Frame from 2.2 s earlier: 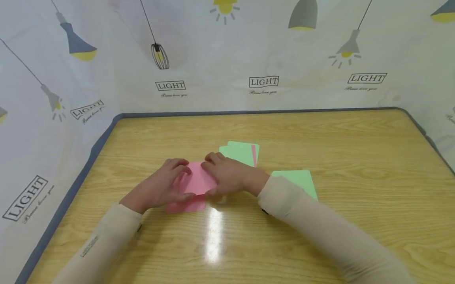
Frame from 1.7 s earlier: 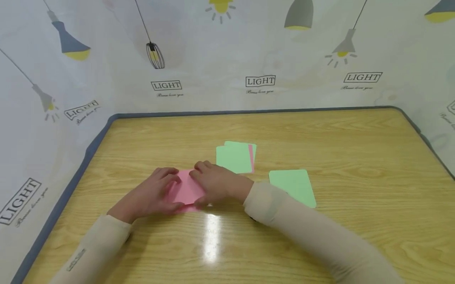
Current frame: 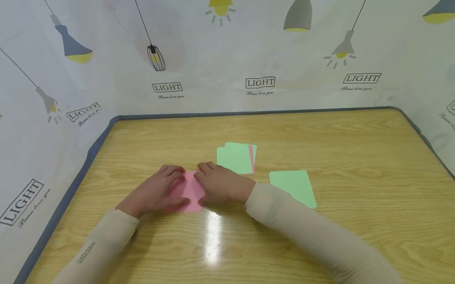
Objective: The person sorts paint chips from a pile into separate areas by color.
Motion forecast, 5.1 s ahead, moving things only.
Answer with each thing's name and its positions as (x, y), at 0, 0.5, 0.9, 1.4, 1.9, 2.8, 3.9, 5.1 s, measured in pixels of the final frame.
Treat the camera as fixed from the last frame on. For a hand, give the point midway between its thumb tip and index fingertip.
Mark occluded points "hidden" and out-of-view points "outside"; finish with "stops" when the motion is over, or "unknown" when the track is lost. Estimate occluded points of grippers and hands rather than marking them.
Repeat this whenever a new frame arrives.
green square paint chip: (234, 160) (234, 160) (234, 160) (238, 161) (237, 160) (237, 161) (234, 162) (263, 165)
left hand: (190, 186) (207, 173) (224, 164) (228, 164) (230, 163) (231, 163) (230, 164) (255, 168)
right hand: (200, 186) (219, 169) (239, 161) (245, 159) (243, 160) (242, 159) (237, 162) (266, 164)

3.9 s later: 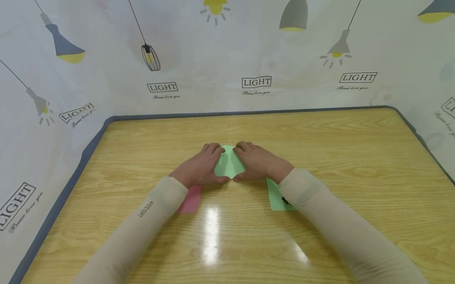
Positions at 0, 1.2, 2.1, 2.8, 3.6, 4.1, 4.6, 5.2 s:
green square paint chip: (230, 163) (261, 168) (291, 187) (292, 192) (296, 196) (295, 197) (282, 197) (282, 197)
left hand: (227, 164) (252, 169) (273, 186) (273, 189) (275, 191) (274, 190) (254, 173) (229, 167)
right hand: (234, 163) (262, 164) (285, 180) (287, 188) (289, 192) (286, 190) (266, 169) (246, 161)

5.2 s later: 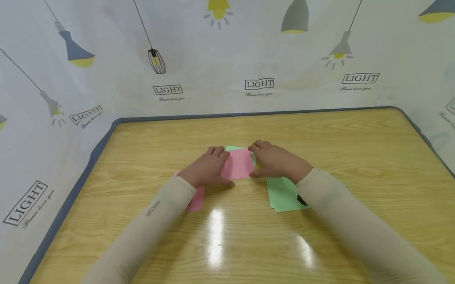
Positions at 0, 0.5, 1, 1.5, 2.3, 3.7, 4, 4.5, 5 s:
pink square paint chip: (238, 163) (237, 164) (235, 164) (235, 163) (220, 166) (187, 188) (187, 188) (187, 188) (195, 192)
left hand: (232, 167) (230, 167) (230, 165) (230, 165) (217, 171) (187, 189) (187, 189) (189, 189) (214, 173)
right hand: (249, 161) (244, 160) (242, 162) (241, 162) (228, 166) (203, 191) (203, 191) (203, 190) (219, 176)

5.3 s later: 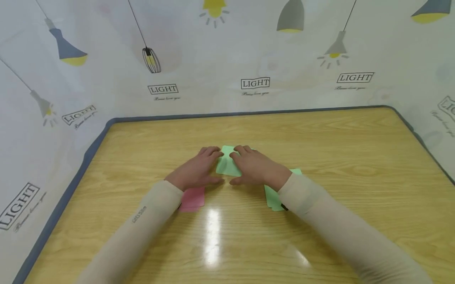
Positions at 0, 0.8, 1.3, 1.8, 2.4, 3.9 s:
green square paint chip: (229, 161) (234, 160) (234, 161) (235, 161) (242, 164) (292, 185)
left hand: (224, 166) (231, 163) (233, 165) (232, 171) (238, 172) (280, 186)
right hand: (231, 167) (240, 162) (240, 162) (239, 163) (247, 167) (286, 183)

